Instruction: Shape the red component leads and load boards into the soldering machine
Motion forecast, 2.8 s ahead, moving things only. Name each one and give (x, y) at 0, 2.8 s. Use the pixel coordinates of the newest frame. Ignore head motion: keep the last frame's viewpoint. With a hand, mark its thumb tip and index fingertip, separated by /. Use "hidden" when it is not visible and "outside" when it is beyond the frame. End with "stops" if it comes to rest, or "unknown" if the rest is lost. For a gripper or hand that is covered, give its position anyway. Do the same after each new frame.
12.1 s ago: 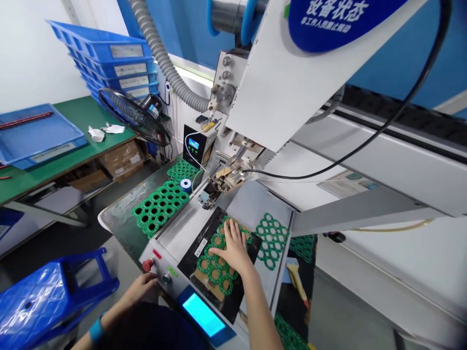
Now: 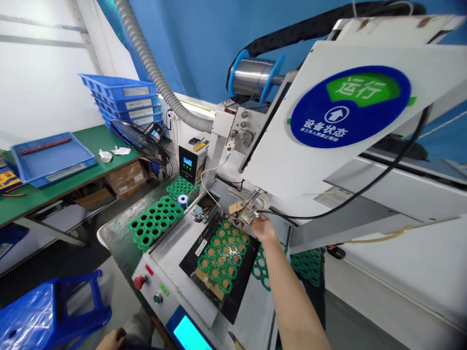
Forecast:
left hand: (129, 339)/(127, 338) (137, 331)/(135, 329)
right hand: (258, 206)/(253, 206) (276, 203)/(270, 202)

